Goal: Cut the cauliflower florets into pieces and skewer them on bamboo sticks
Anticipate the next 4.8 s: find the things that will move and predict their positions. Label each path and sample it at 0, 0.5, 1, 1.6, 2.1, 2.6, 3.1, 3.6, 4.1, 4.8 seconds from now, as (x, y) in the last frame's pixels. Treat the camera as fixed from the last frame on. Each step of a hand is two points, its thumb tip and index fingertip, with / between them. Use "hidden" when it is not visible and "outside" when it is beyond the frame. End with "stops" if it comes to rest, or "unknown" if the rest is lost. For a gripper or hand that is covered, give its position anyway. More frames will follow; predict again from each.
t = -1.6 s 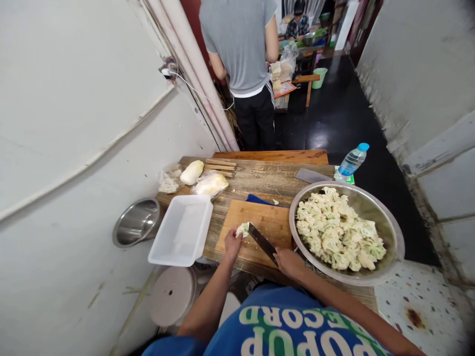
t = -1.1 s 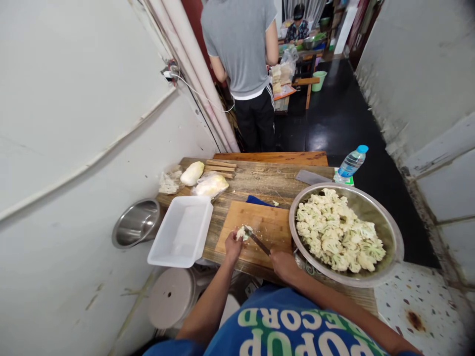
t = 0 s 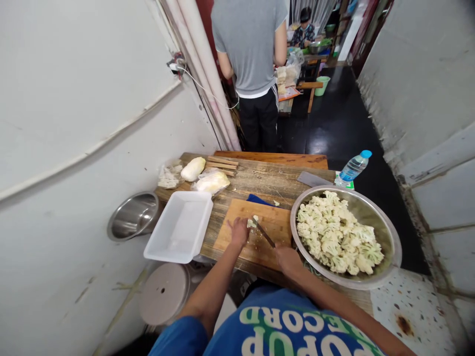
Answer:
dark-bladed cleaver: (266, 235) (270, 236) (264, 243) (262, 247) (263, 247) (262, 246) (262, 245) (260, 244) (266, 243) (262, 246)
cauliflower floret: (251, 224) (252, 222) (238, 229) (243, 233) (244, 232) (244, 232) (242, 232) (243, 232) (233, 232) (237, 238)
left hand: (248, 228)/(249, 221) (250, 226)/(251, 217) (236, 228)/(236, 230) (240, 228)/(240, 228) (245, 237)/(243, 230) (243, 238)/(244, 231) (240, 236)/(241, 227) (240, 237)/(241, 230) (230, 237)/(234, 228) (234, 242)/(232, 234)
right hand: (278, 250)/(276, 251) (279, 248)/(278, 250) (276, 256)/(277, 259) (274, 262)/(275, 264) (275, 260)/(275, 262) (276, 261)/(272, 261) (273, 255)/(271, 257) (274, 261)/(269, 259) (275, 250)/(275, 254) (273, 257)/(274, 259)

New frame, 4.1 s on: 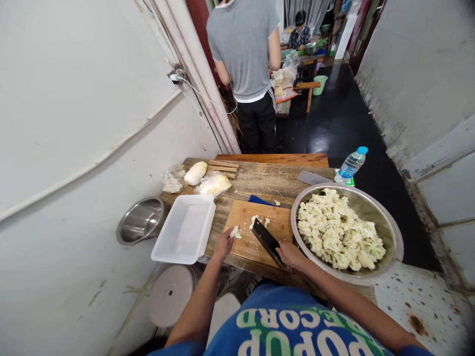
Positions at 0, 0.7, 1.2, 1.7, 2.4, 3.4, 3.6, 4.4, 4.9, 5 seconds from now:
dark-bladed cleaver: (268, 242) (264, 245) (257, 245) (253, 243) (261, 245) (263, 244) (263, 246) (252, 246) (258, 244) (271, 237)
left hand: (233, 238)/(237, 228) (236, 242)/(235, 234) (236, 240)/(237, 239) (235, 241)/(236, 239) (235, 240)/(236, 232) (234, 236)/(235, 229) (235, 242)/(236, 234) (234, 243)/(237, 236) (233, 244)/(234, 237) (236, 241)/(235, 233)
right hand: (276, 249)/(277, 253) (275, 256)/(276, 258) (268, 256)/(269, 258) (265, 254)/(265, 257) (271, 254)/(272, 256) (274, 255)/(275, 257) (273, 258)/(275, 260) (264, 258)/(262, 259) (268, 250)/(270, 254) (278, 246)/(280, 250)

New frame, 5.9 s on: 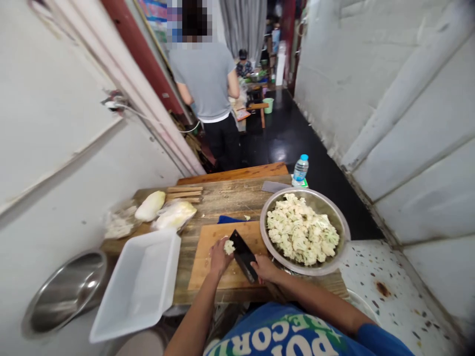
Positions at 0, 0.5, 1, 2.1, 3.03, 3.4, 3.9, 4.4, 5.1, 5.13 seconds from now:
dark-bladed cleaver: (245, 256) (296, 235) (347, 221) (312, 231) (242, 268) (241, 265) (237, 263) (257, 257) (265, 267) (266, 267)
cauliflower floret: (229, 247) (282, 218) hidden hidden hidden hidden hidden hidden hidden hidden
small cauliflower floret: hidden hidden hidden (263, 219) (224, 261) (223, 259) (221, 263) (227, 254) hidden hidden
left hand: (231, 252)/(229, 238) (280, 224)/(283, 209) (307, 208)/(307, 197) (263, 219)/(259, 213) (221, 260)/(222, 265) (221, 262)/(223, 265) (219, 265)/(219, 267) (220, 265)/(224, 249) (305, 208)/(307, 198) (308, 210)/(311, 201)
right hand: (251, 261)/(252, 264) (305, 249)/(301, 251) (352, 231)/(348, 234) (324, 246)/(320, 252) (256, 278)/(257, 280) (255, 274)/(257, 277) (250, 271)/(251, 274) (267, 265)/(268, 268) (277, 286)/(277, 283) (277, 286)/(276, 283)

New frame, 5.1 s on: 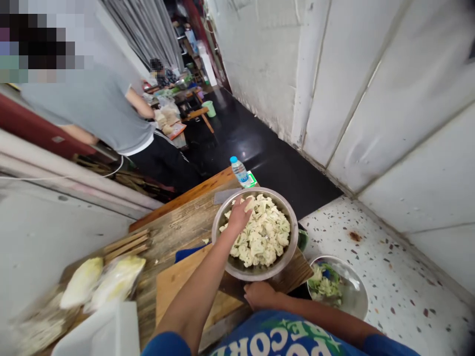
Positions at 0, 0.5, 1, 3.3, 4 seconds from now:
dark-bladed cleaver: (232, 286) (235, 290) hidden hidden (209, 289)
cauliflower floret: hidden hidden hidden (213, 240) (177, 296)
left hand: (251, 210)/(253, 200) (271, 215)/(273, 209) (246, 208)/(244, 206) (210, 240)/(211, 234) (170, 301)/(173, 301)

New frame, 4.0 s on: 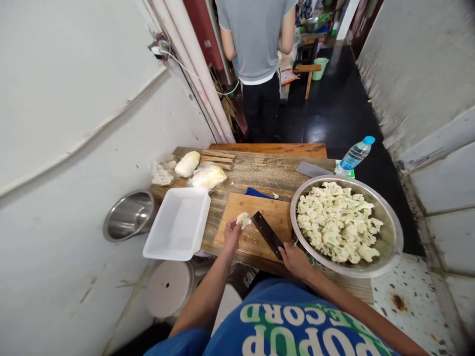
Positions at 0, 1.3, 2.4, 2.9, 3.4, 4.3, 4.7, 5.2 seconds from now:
dark-bladed cleaver: (269, 235) (265, 238) (267, 237) (262, 238) (261, 244) (264, 239) (261, 242) (259, 241)
cauliflower floret: (243, 220) (242, 224) (238, 224) (242, 230) stops
left hand: (241, 220)/(238, 221) (243, 229)/(241, 221) (237, 228)/(233, 221) (240, 234)/(238, 230) (241, 234)/(240, 232) (238, 236)/(237, 229) (237, 234)/(239, 230) (237, 236)/(239, 235)
right hand: (280, 248)/(282, 251) (278, 250)/(279, 252) (277, 245)/(278, 248) (275, 250)/(276, 253) (275, 253)/(272, 253) (277, 250)/(278, 252) (273, 253)/(274, 255) (270, 252)/(270, 254)

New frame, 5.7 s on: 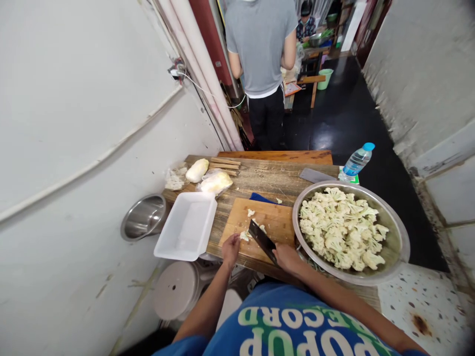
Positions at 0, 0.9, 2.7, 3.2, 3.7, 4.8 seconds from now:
dark-bladed cleaver: (263, 241) (263, 247) (260, 250) (275, 231) (270, 231) (438, 267)
cauliflower floret: (245, 235) (244, 238) (243, 239) (255, 225) (256, 222) hidden
left hand: (239, 238)/(240, 235) (242, 240)/(242, 238) (240, 242)/(241, 245) (258, 236)/(251, 211) (255, 226)/(255, 214) (374, 264)/(371, 259)
right hand: (273, 249)/(274, 253) (276, 259)/(277, 261) (274, 262)/(272, 262) (283, 239)/(283, 244) (275, 240)/(275, 243) (450, 294)/(440, 298)

